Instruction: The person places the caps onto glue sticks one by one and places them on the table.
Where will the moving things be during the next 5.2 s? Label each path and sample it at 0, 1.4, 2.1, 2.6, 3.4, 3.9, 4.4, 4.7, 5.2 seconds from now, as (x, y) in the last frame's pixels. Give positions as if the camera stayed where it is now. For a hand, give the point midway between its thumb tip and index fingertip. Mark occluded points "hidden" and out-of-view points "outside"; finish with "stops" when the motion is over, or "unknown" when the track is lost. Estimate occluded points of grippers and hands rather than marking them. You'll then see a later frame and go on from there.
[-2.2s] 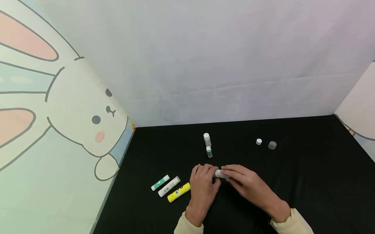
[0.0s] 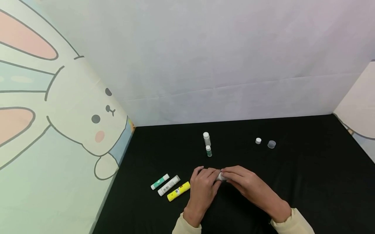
large white glue stick: (218, 177) hidden hidden hidden (215, 184) (209, 185) (204, 186) (202, 187) (199, 190)
clear plastic cap: (223, 177) (221, 179) (222, 180) (223, 181) (223, 182) (216, 182) (211, 182) (208, 183) (205, 186)
left hand: (223, 178) (223, 180) (221, 181) (223, 183) (221, 186) (213, 187) (207, 188) (206, 190) (202, 193)
right hand: (227, 182) (224, 183) (221, 183) (224, 184) (225, 185) (231, 181) (234, 179) (235, 180) (237, 179)

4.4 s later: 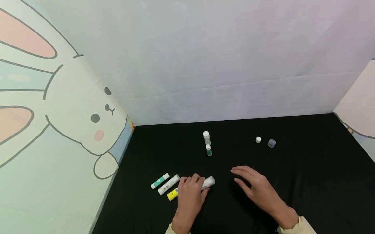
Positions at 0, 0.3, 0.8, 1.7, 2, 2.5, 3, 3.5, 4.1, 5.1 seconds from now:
large white glue stick: (204, 185) (202, 186) (200, 190) (196, 194) (195, 195) (193, 195) (193, 195) (189, 197) (184, 200) (184, 200)
clear plastic cap: (211, 181) (209, 182) (206, 185) (201, 190) (200, 191) (198, 192) (198, 192) (197, 190) hidden hidden
left hand: (208, 188) (206, 189) (203, 193) (197, 199) (196, 200) (194, 201) (194, 201) (199, 190) (206, 164) (209, 151)
right hand: (234, 179) (235, 179) (238, 178) (251, 170) (257, 165) (264, 161) (268, 157) (268, 153) (264, 149) (259, 143)

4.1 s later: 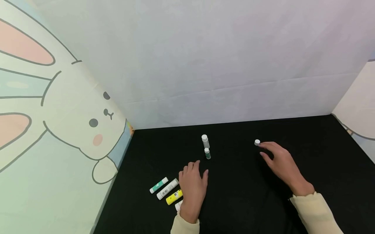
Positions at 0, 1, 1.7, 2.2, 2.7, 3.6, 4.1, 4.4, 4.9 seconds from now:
green glue stick: (207, 153) (207, 153) (207, 153) (208, 153) (207, 155) (209, 157) (210, 159) (210, 160) (213, 163)
small white cap: (257, 142) (257, 142) (257, 143) (257, 143) (257, 145) (257, 147) (255, 148) (252, 150) (247, 154)
left hand: (204, 168) (207, 154) (208, 153) (209, 153) (208, 154) (211, 156) (213, 158) (214, 160) (216, 163)
right hand: (262, 152) (258, 145) (258, 144) (258, 145) (258, 146) (258, 148) (256, 149) (253, 151) (248, 156)

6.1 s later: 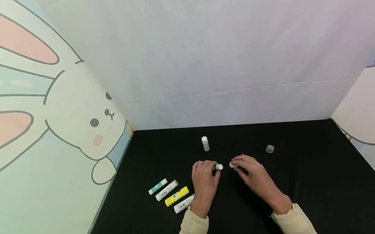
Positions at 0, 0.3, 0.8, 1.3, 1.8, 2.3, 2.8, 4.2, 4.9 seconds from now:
green glue stick: (217, 168) (217, 169) (218, 170) (219, 171) (221, 172) (222, 173) (222, 174) (225, 178) (223, 178)
small white cap: (233, 165) (230, 167) (227, 170) (225, 171) (226, 171) (227, 172) (228, 173) (229, 178) (229, 176)
right hand: (235, 170) (233, 172) (230, 174) (228, 176) (229, 176) (228, 176) (231, 178) (231, 182) (228, 179)

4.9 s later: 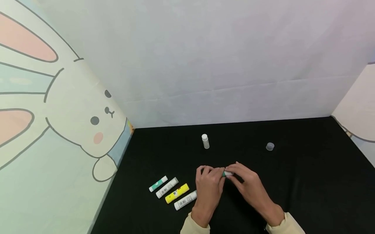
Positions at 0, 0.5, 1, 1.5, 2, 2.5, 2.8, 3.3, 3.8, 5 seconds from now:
green glue stick: (223, 175) (222, 177) (219, 183) (212, 189) (208, 194) (204, 197) (202, 199) (201, 201) stops
small white cap: (229, 174) (228, 175) (225, 179) (218, 185) (214, 189) (209, 193) (207, 195) (206, 197) (206, 199) (206, 200)
left hand: (227, 174) (226, 178) (222, 185) (215, 192) (211, 197) (207, 202) (204, 204) (203, 206) (203, 208) (203, 205)
right hand: (228, 176) (227, 179) (224, 183) (225, 181) (228, 181) (234, 177) (239, 174) (249, 169) (256, 165) (264, 161)

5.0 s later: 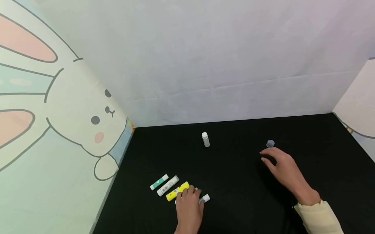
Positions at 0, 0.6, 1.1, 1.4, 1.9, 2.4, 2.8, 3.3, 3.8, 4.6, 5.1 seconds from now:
left hand: (204, 202) (206, 183) (205, 175) (203, 169) (201, 158) (200, 153) (201, 150) (202, 144) (203, 141) stops
right hand: (264, 159) (267, 156) (270, 151) (272, 151) (272, 148) (271, 148) (270, 147) (271, 146) (272, 146) (271, 149) (266, 150)

